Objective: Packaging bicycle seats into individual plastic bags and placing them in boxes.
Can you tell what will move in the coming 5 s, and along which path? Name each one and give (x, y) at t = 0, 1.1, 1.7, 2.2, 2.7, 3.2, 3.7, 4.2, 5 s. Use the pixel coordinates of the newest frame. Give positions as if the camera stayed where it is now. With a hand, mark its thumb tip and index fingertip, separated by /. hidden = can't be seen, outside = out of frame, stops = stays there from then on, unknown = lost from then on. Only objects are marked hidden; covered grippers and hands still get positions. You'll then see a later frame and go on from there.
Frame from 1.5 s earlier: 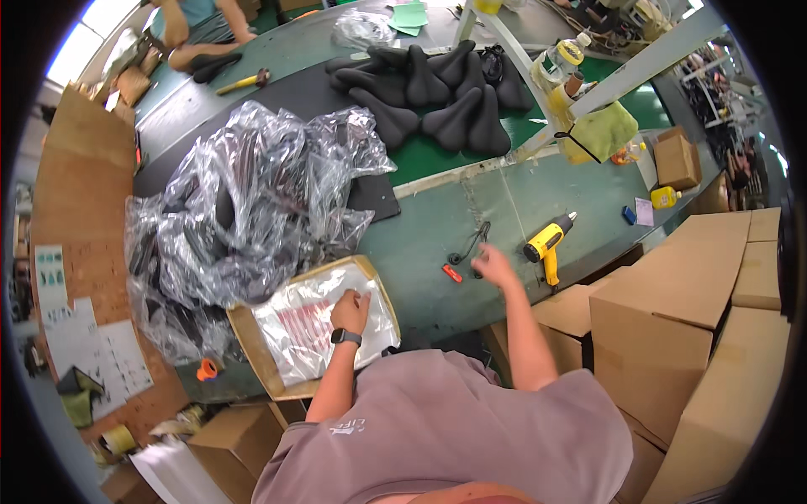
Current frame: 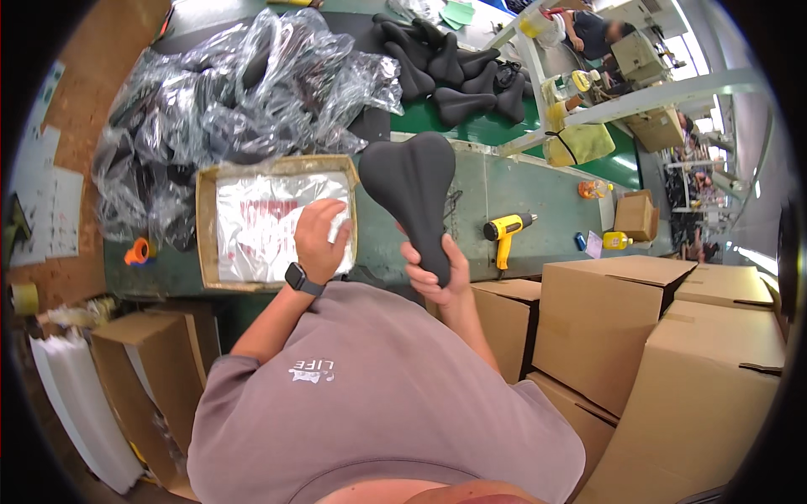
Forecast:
black bicycle seat: (412, 189) (353, 258) (364, 251) (428, 249) (369, 240) (380, 252) (351, 240) (325, 237) (167, 120)
clear plastic bag with red print: hidden hidden hidden hidden hidden hidden (273, 231) (251, 273) (171, 111)
left hand: (348, 219)/(343, 206) (274, 234)/(298, 208) (289, 224)/(311, 203) (337, 229)/(330, 229) (297, 207)/(294, 196) (287, 189)/(288, 178) (309, 256)/(299, 237) (206, 270)/(211, 263) (142, 146)/(151, 140)
right hand: (451, 231)/(412, 234) (409, 296)/(353, 309) (413, 290)/(359, 308) (402, 298)/(416, 276) (370, 270)/(379, 254) (377, 278)/(384, 269) (362, 272)/(355, 268) (340, 294)/(331, 266) (377, 204)/(382, 174)

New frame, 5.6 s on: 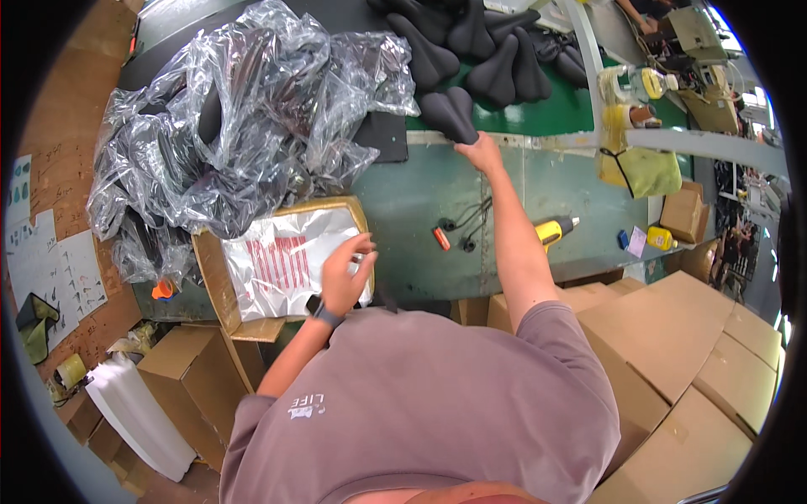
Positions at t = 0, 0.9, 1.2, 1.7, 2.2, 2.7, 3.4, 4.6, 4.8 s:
black bicycle seat: (451, 115) (398, 267) (399, 269) (395, 272) (394, 271) (390, 265) (424, 266) (309, 308) (289, 327)
clear plastic bag with red print: (293, 262) (293, 262) (293, 262) (293, 262) (293, 262) (293, 262) (293, 262) (267, 359) (284, 333)
black two-ended metal hand tool: (470, 223) (455, 221) (408, 290) (406, 247) (410, 249) (410, 228) (472, 217) stops
left hand: (370, 256)/(365, 237) (402, 278)/(407, 290) (412, 276)/(419, 291) (418, 281)/(421, 291) (418, 281)/(421, 290) (407, 274)/(412, 283) (408, 292)/(405, 287) (268, 379)/(278, 375) (292, 364)/(292, 346)
right hand: (454, 149)/(474, 141) (464, 228)/(478, 220) (421, 281)/(423, 270) (418, 240)/(423, 241) (422, 249)/(419, 246) (423, 220)/(423, 215) (420, 281)/(441, 255) (335, 311)/(342, 276) (317, 315)/(314, 303)

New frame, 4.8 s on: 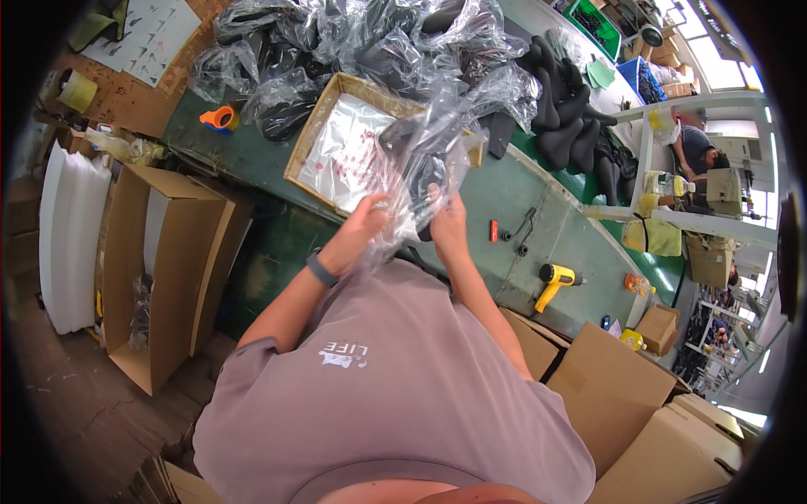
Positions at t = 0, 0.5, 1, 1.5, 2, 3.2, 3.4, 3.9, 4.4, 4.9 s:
black bicycle seat: (420, 170) (266, 64) hidden hidden hidden hidden hidden hidden hidden hidden
black bicycle seat: (559, 142) (559, 142) (559, 142) (560, 132) (459, 220) (434, 194) (452, 190) (427, 192) (413, 54) (427, 70)
black bicycle seat: (584, 149) (584, 149) (584, 149) (584, 149) (584, 149) (584, 149) (584, 149) (584, 149) (584, 149) (571, 137)
clear plastic bag with red print: (416, 170) (265, 57) hidden hidden hidden hidden hidden hidden hidden hidden
clear plastic bag with red print: hidden hidden (386, 168) (386, 168) (386, 168) (373, 169) (389, 191) (419, 184) (418, 52) (429, 71)
left hand: (382, 211)/(387, 201) (286, 52)/(285, 50) (396, 205)/(404, 178) (410, 196)/(409, 177) (410, 206)/(404, 205) (420, 222)/(419, 221) (381, 194)/(389, 199) (427, 231)/(428, 231) (373, 55)/(389, 63) (386, 88)/(378, 70)
right hand: (432, 188)/(430, 181) (429, 230)/(428, 200) (529, 198)/(547, 190) (540, 159)/(560, 142) (459, 241)/(474, 221) (427, 239)/(431, 226) (434, 229)/(435, 223) (433, 245)/(458, 208) (484, 186)/(492, 159) (561, 153)/(577, 157)

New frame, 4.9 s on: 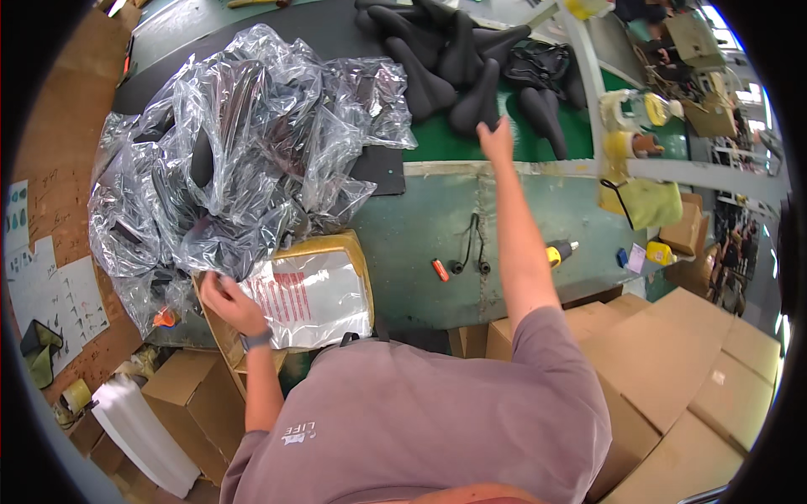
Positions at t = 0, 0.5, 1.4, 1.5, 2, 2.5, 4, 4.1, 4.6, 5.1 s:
black bicycle seat: (477, 105) (463, 149) (406, 316) (409, 316) (404, 314) (402, 320) (354, 305) (341, 303) (409, 303) (339, 315)
clear plastic bag with red print: (303, 300) (303, 300) (303, 300) (303, 300) (303, 300) (303, 300) (303, 300) (303, 300) (297, 288) (278, 355)
left hand: (224, 276)/(204, 271) (361, 304)/(363, 291) (396, 322)/(410, 327) (395, 325)/(408, 335) (384, 327)/(402, 341) (383, 328)/(400, 341) (319, 286)/(324, 286) (309, 289)/(314, 289) (346, 284)/(345, 282) (315, 357)/(314, 353)
right hand: (479, 126)/(504, 114) (475, 121)/(490, 127) (378, 350)/(389, 320) (380, 332)/(388, 304) (390, 268)/(398, 268) (400, 327)/(396, 310) (373, 339)/(383, 313) (357, 335)/(366, 300) (405, 337)/(417, 314) (359, 333)/(350, 300)

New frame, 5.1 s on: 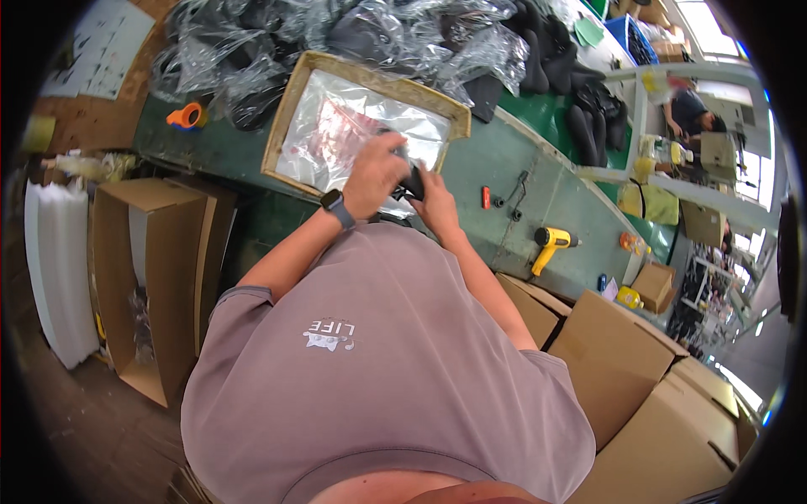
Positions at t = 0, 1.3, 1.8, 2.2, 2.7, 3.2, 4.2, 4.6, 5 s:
black bicycle seat: (581, 130) (581, 130) (562, 115) (553, 152) (493, 207) (479, 234) (401, 150) (422, 154) (434, 197)
clear plastic bag with red print: hidden (358, 143) (358, 143) (358, 143) (358, 143) (358, 143) (340, 145) (360, 164) (430, 179)
left hand: (403, 172)/(400, 170) (450, 185)/(458, 164) (461, 188)/(470, 177) (523, 194)/(537, 178) (462, 97)/(463, 105) (406, 166)/(397, 164) (376, 173)/(378, 172) (328, 151)/(341, 157) (421, 171)/(423, 176)
right hand: (410, 201)/(427, 161) (540, 183)/(555, 180) (546, 141)/(558, 143) (539, 190)/(509, 175) (507, 229)/(452, 237) (512, 266)/(446, 266) (413, 170)/(404, 166) (425, 180)/(420, 178) (431, 239)/(467, 195)

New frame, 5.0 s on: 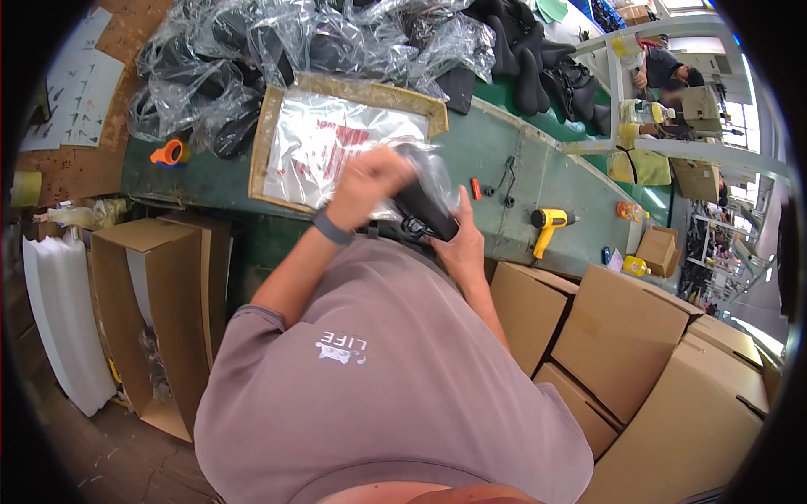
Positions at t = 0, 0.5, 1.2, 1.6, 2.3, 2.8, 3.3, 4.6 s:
black bicycle seat: (425, 195) (422, 2) hidden hidden hidden hidden hidden hidden
black bicycle seat: (531, 88) (531, 88) (530, 94) (531, 74) (466, 177) (483, 212) (382, 169) hidden
clear plastic bag with red print: (419, 179) (417, 16) hidden hidden hidden hidden hidden hidden
left hand: (409, 172)/(411, 176) (379, 46)/(379, 39) (425, 147)/(432, 127) (441, 157)/(449, 149) (445, 56)/(442, 55) (396, 165)/(392, 167) (351, 142)/(354, 143) (444, 164)/(452, 134)
right hand: (428, 238)/(458, 189) (475, 165)/(497, 122) (523, 59)/(540, 69) (549, 108)/(549, 112) (499, 211)/(450, 232) (471, 249)/(475, 244) (399, 203)/(409, 173) (509, 167)/(516, 168)

